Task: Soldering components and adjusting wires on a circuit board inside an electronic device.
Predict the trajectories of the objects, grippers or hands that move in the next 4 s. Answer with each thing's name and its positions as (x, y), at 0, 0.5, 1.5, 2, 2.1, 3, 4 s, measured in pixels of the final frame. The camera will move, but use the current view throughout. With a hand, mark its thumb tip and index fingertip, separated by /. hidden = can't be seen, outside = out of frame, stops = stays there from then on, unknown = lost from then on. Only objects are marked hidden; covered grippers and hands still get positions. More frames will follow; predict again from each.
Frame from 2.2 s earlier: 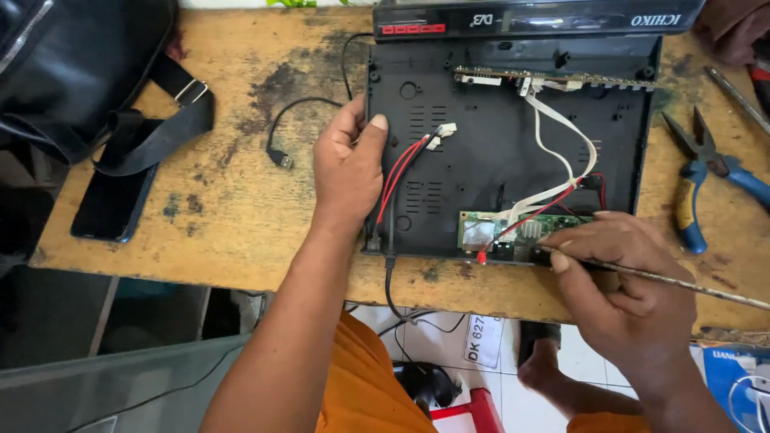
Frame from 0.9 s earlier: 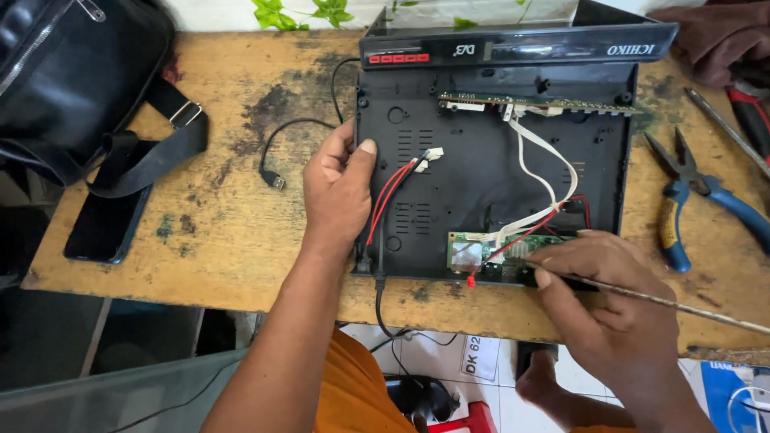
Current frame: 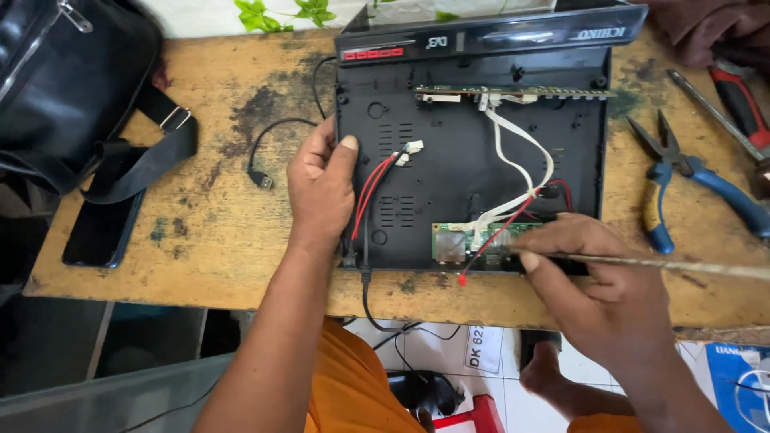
long thin screwdriver with orange handle: (680, 266) (715, 298) (629, 270) (660, 288) (689, 276) (651, 267) hidden
right hand: (529, 254)/(527, 251) (557, 277)/(549, 266) (512, 261)/(507, 256) (530, 261)/(520, 250) (573, 274)/(562, 268) (664, 283)/(657, 255) (514, 252)/(489, 235)

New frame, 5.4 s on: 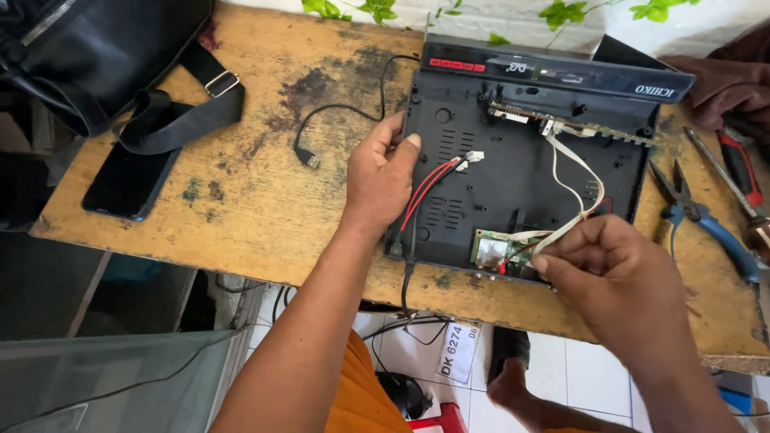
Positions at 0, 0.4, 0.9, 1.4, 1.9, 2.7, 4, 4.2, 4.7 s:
right hand: (537, 261)/(556, 260) (546, 260)/(529, 265) (541, 260)/(524, 260) (531, 263)/(521, 247) (527, 260)/(524, 248) (529, 264)/(530, 253) (532, 255)/(515, 251) (535, 260)/(515, 246) (531, 261)/(520, 256)

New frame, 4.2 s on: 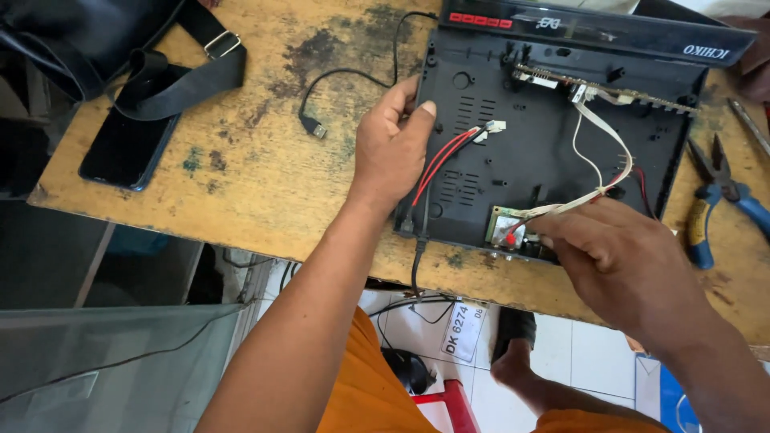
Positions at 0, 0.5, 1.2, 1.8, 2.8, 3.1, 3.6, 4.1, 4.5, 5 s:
right hand: (556, 239)/(534, 225) (552, 240)/(540, 235) (547, 243)/(538, 231) (547, 244)/(544, 231) (548, 241)/(540, 230) (544, 239)/(545, 229) (569, 244)/(545, 236) (555, 245)/(562, 235) (548, 238)/(544, 235) (544, 240)/(541, 235)

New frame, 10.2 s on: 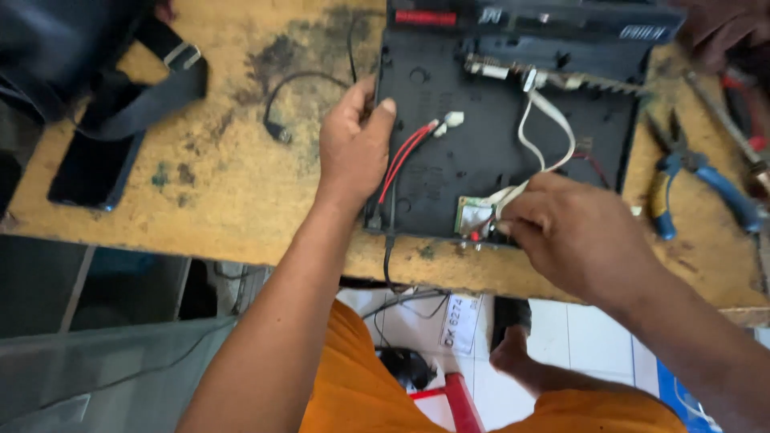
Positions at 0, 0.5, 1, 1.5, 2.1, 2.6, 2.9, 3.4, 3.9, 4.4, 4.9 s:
long thin screwdriver with orange handle: hidden hidden (654, 281) (660, 254) (720, 236) outside (732, 286) (672, 293) (657, 290) (655, 301) (640, 299)
right hand: (507, 224)/(507, 226) (500, 216)/(525, 227) (684, 271)/(685, 252) (658, 258)/(669, 261) (676, 325)/(671, 313) (629, 278)/(627, 274) (562, 249)/(560, 237) (532, 242)/(527, 238) (525, 243)/(521, 241) (517, 243)/(512, 241) (520, 243)/(514, 240)

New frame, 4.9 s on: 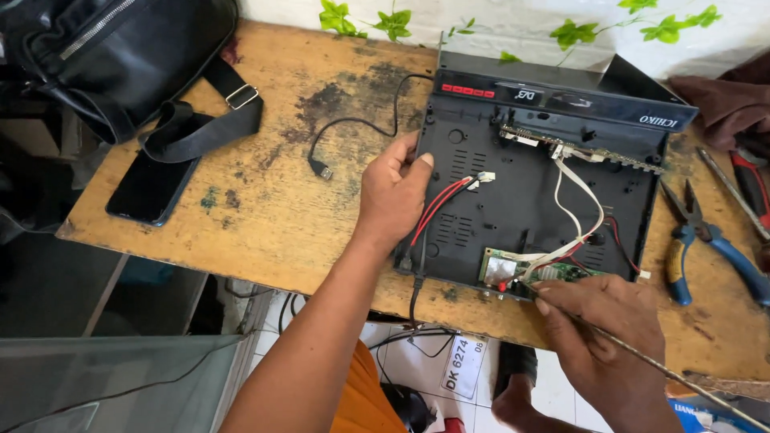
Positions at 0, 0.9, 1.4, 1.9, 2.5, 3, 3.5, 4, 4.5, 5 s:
long thin screwdriver with orange handle: (664, 369) (668, 374) (679, 376) (702, 355) (684, 358) (676, 361) (672, 382) (664, 372) (659, 362) (677, 379)

